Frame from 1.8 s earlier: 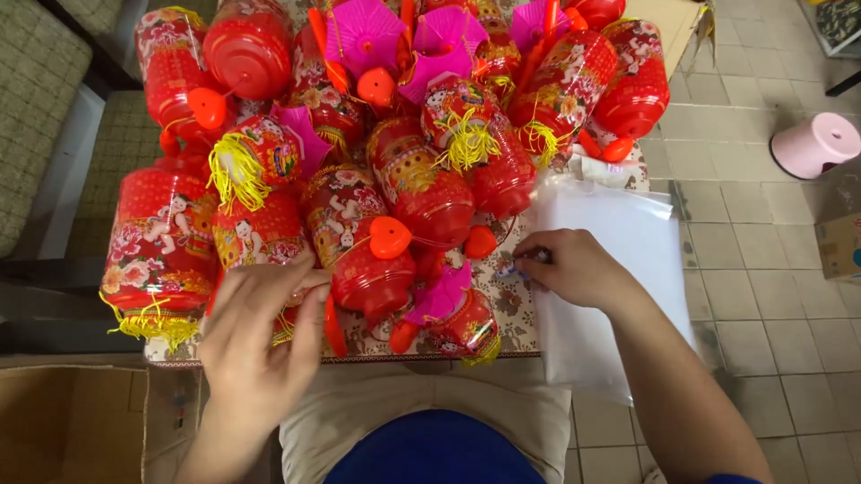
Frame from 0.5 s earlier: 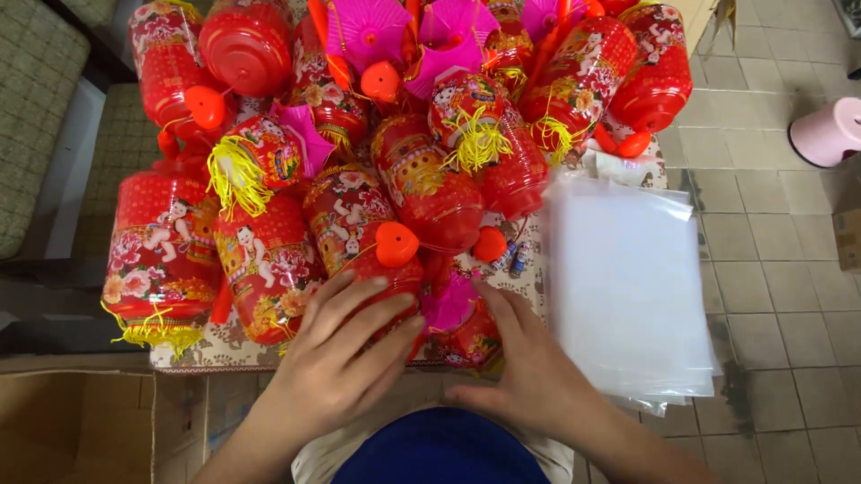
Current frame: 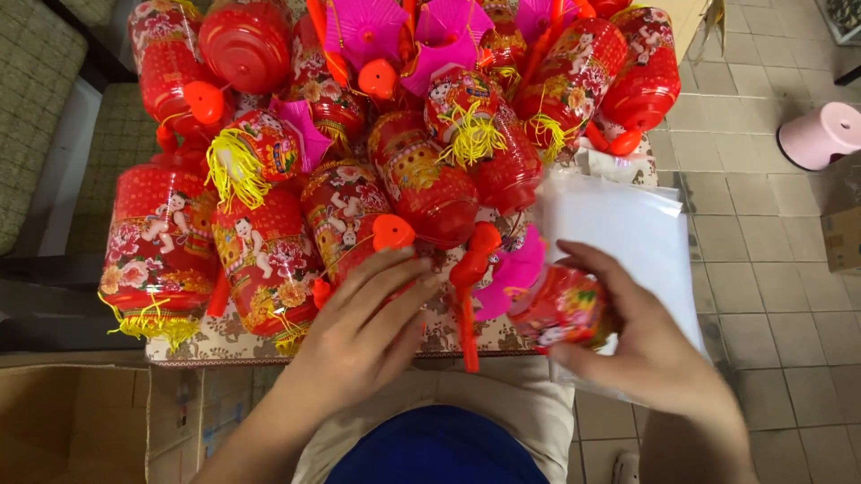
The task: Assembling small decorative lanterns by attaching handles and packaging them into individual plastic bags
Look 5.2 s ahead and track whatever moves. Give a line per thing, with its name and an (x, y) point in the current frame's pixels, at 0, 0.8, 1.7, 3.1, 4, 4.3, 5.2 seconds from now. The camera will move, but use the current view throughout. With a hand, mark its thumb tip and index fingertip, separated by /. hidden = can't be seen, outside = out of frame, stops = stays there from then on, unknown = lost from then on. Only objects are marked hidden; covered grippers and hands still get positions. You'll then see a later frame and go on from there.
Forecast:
small round red lantern with pink top and yellow tassel: (552, 304) (502, 211) (369, 271) (504, 320) stops
red plastic lantern handle: (465, 329) (466, 337) (537, 364) (656, 226) (606, 228) (600, 232) (608, 250)
left hand: (427, 316)/(439, 282) (470, 287)/(458, 235) (511, 300)/(488, 232) (596, 405)/(608, 401) (554, 238)/(547, 218) (554, 247)/(537, 224) (561, 258)/(546, 244)
right hand: (553, 353)/(560, 247) (575, 191)/(527, 141) (541, 362)/(512, 355) (663, 225)/(680, 204) (663, 229)/(606, 197) (612, 244)/(622, 230) (618, 245)/(602, 228)

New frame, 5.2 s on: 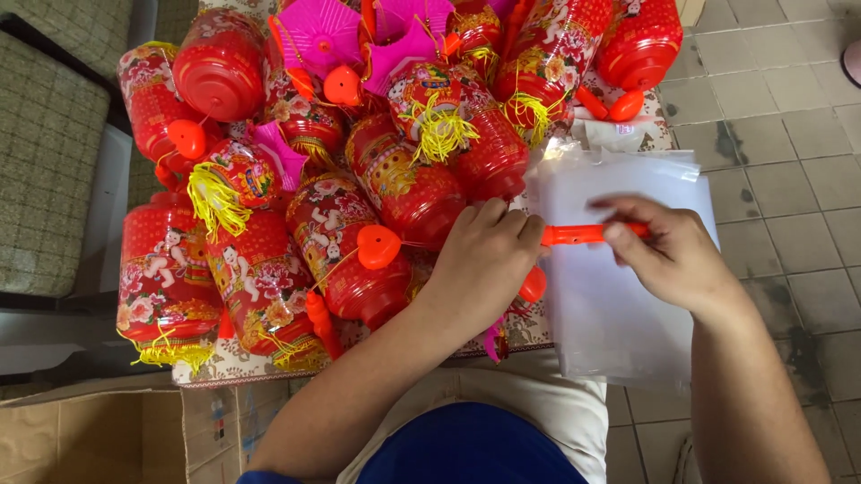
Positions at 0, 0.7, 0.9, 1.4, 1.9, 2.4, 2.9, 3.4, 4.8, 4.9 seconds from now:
red plastic lantern handle: (595, 234) (603, 221) (636, 200) (535, 201) (504, 246) (497, 240) (493, 238) (493, 246) (519, 242) (519, 243)
left hand: (545, 248)/(526, 236) (550, 238)/(528, 235) (522, 230)/(520, 230) (571, 213)/(565, 183) (507, 247)/(515, 213) (500, 244)/(506, 210) (498, 242)/(504, 211) (496, 242)/(507, 212) (514, 252)/(521, 219) (514, 252)/(524, 219)
right hand: (606, 227)/(591, 209) (596, 235)/(608, 214) (626, 213)/(645, 194) (557, 221)/(548, 199) (525, 235)/(512, 242) (537, 248)/(513, 248) (527, 245)/(504, 254) (517, 244)/(500, 258) (590, 237)/(575, 197) (596, 226)/(580, 176)

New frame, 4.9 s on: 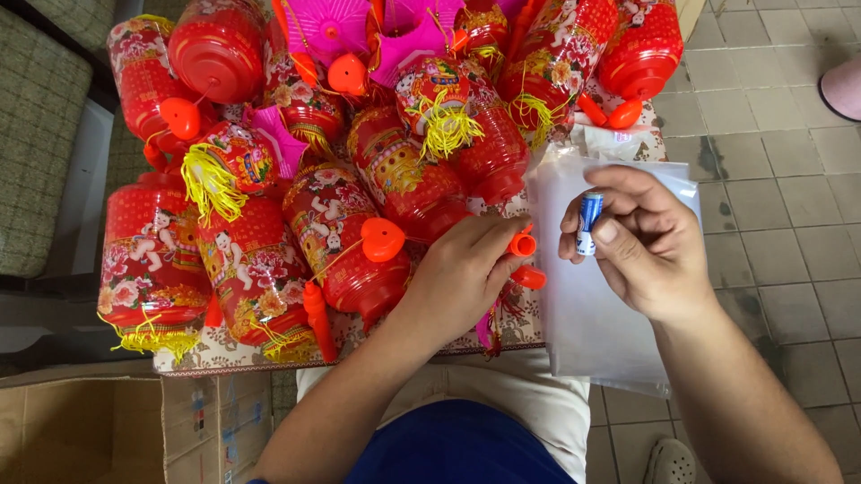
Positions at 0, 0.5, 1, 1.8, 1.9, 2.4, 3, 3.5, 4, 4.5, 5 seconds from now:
red plastic lantern handle: (522, 245) (522, 250) (497, 228) (495, 231) (495, 230) (501, 235) (517, 244) (538, 239) (620, 231) (646, 257) (630, 242)
blue and white AA battery: (588, 225) (554, 248) hidden hidden hidden hidden hidden hidden hidden hidden hidden
blue and white AA battery: hidden hidden hidden hidden hidden hidden (548, 242) (543, 238) (666, 211) (656, 229) (627, 227)
left hand: (517, 253)/(528, 221) (531, 260)/(531, 230) (515, 243)/(510, 208) (509, 242)/(507, 203) (508, 245)/(506, 206) (511, 244)/(513, 210) (522, 256)/(531, 222) (536, 252)/(544, 212) (576, 235)/(575, 187) (535, 238)/(537, 225) (573, 215)/(569, 209)
right hand: (602, 231)/(588, 181) (538, 256)/(532, 240) (524, 234)/(517, 227) (517, 253)/(524, 267) (525, 240)/(520, 257) (522, 245)/(519, 251) (538, 253)/(534, 235) (545, 267)/(543, 207) (638, 222)/(630, 200) (653, 247)/(638, 222) (633, 247)/(622, 218)

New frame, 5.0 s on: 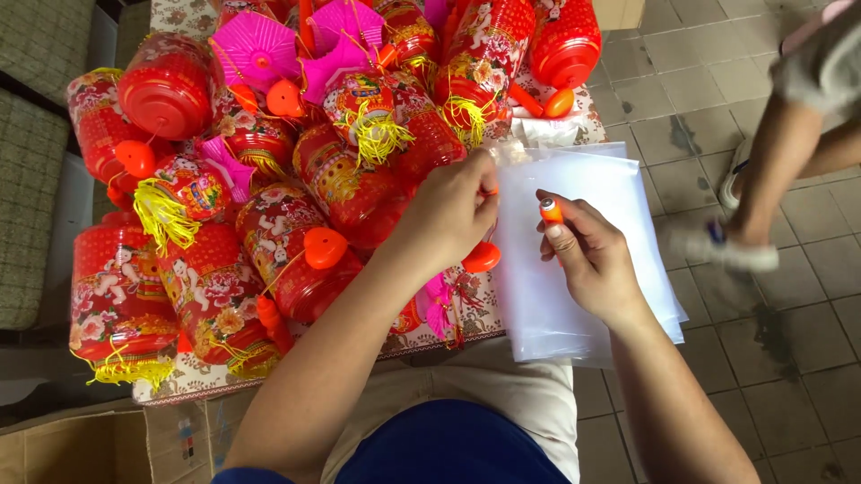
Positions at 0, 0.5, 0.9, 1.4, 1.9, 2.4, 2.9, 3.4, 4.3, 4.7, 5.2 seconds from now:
small round red lantern with pink top and yellow tassel: (414, 309) (414, 309) (414, 309) (414, 309) (414, 309) (414, 309) (414, 309) (414, 309) (414, 309) (414, 309) (397, 298)
red plastic lantern handle: (552, 218) (526, 225) (527, 232) (519, 242) (514, 240) (509, 239) (510, 238) (506, 237) (504, 247) (497, 253) (564, 271)
blue and white AA battery: (548, 204) (518, 216) (504, 225) hidden hidden hidden hidden hidden hidden hidden hidden
left hand: (491, 199)/(487, 193) (478, 218)/(498, 183) (476, 239)/(488, 212) (483, 244)/(486, 226) (472, 240)/(470, 233) (469, 237)/(467, 232) (468, 237)/(463, 240) (465, 232)/(458, 235) (468, 240)/(467, 248) (467, 241)/(472, 256) (424, 344)/(420, 239)
right hand: (554, 223)/(543, 196) (523, 236)/(527, 212) (514, 244)/(521, 220) (498, 251)/(506, 229) (497, 248)/(511, 230) (502, 240)/(499, 227) (505, 241)/(510, 237) (497, 259)/(508, 227) (520, 228)/(520, 272) (511, 252)/(509, 281) (575, 259)/(587, 300)

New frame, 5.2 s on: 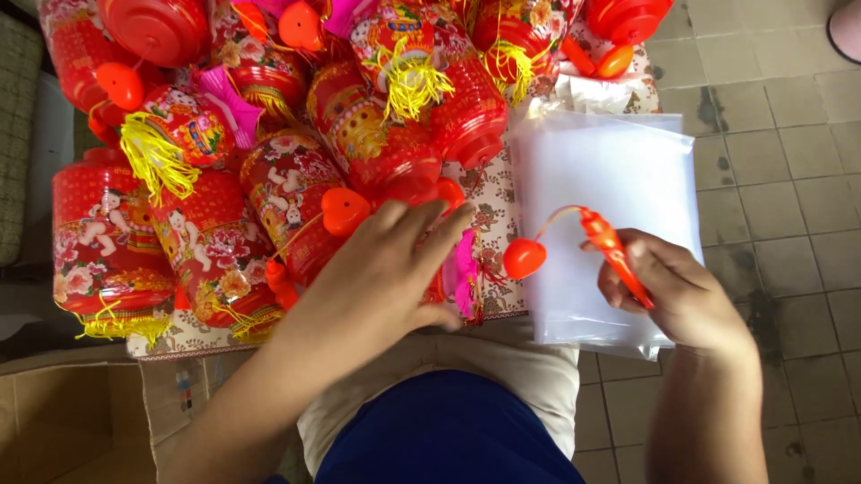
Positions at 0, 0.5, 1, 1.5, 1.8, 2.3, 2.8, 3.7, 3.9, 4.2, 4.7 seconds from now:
small round red lantern with pink top and yellow tassel: (437, 280) (477, 285) (359, 257) (192, 208) (177, 208) (179, 231) (177, 232) (169, 268) (160, 255) (164, 256) (179, 261)
red plastic lantern handle: (616, 258) (642, 273) (553, 263) (483, 292) (467, 325) (460, 323) (462, 323) (463, 323) (460, 321) (461, 319) (457, 313)
left hand: (456, 328)/(466, 212) (428, 297)/(474, 251) (369, 294)/(348, 217) (138, 218)/(175, 163) (107, 211)/(170, 139) (83, 214)/(172, 137) (85, 211)/(159, 137) (101, 287)/(154, 152) (88, 266)/(140, 145) (85, 270)/(141, 147) (103, 265)/(134, 158)
right hand: (632, 246)/(638, 292) (661, 263)/(614, 267) (563, 250)/(530, 258) (496, 294)/(476, 317) (479, 322)/(454, 340) (466, 320)/(452, 343) (470, 317)/(453, 341) (467, 322)/(455, 346) (467, 325)/(458, 348) (471, 326)/(463, 349) (466, 326)/(444, 329)

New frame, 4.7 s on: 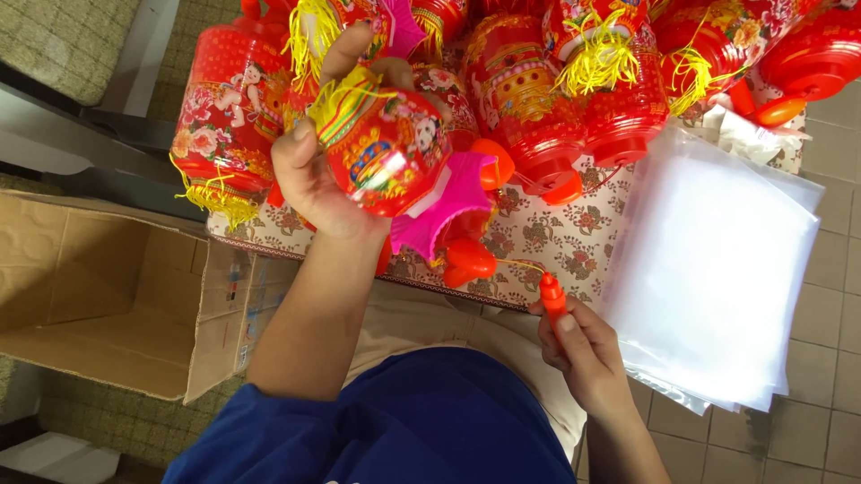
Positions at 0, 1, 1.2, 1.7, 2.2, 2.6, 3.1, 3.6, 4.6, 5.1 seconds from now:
small round red lantern with pink top and yellow tassel: (387, 153) (382, 165) (383, 168) (383, 171) (383, 172) (382, 172) (383, 171) (388, 171) (608, 243) (583, 220)
red plastic lantern handle: (553, 301) (561, 322) (561, 322) (557, 318) (558, 318) (557, 317) (557, 317) (559, 315) (700, 230) (724, 240)
left hand: (309, 131)/(368, 35) (278, 127)/(364, 42) (275, 128)/(365, 39) (266, 139)/(356, 32) (271, 136)/(360, 34) (271, 135)/(360, 33) (270, 131)/(360, 35) (279, 134)/(366, 36) (598, 268)/(608, 226) (679, 270)/(729, 256)
right hand: (561, 317)/(530, 312) (583, 326)/(536, 327) (579, 325)/(536, 328) (571, 326)/(536, 327) (570, 327)/(535, 328) (571, 327)/(536, 328) (569, 326)/(535, 328) (569, 328)/(535, 321) (716, 247)/(697, 253) (717, 253)/(699, 227)

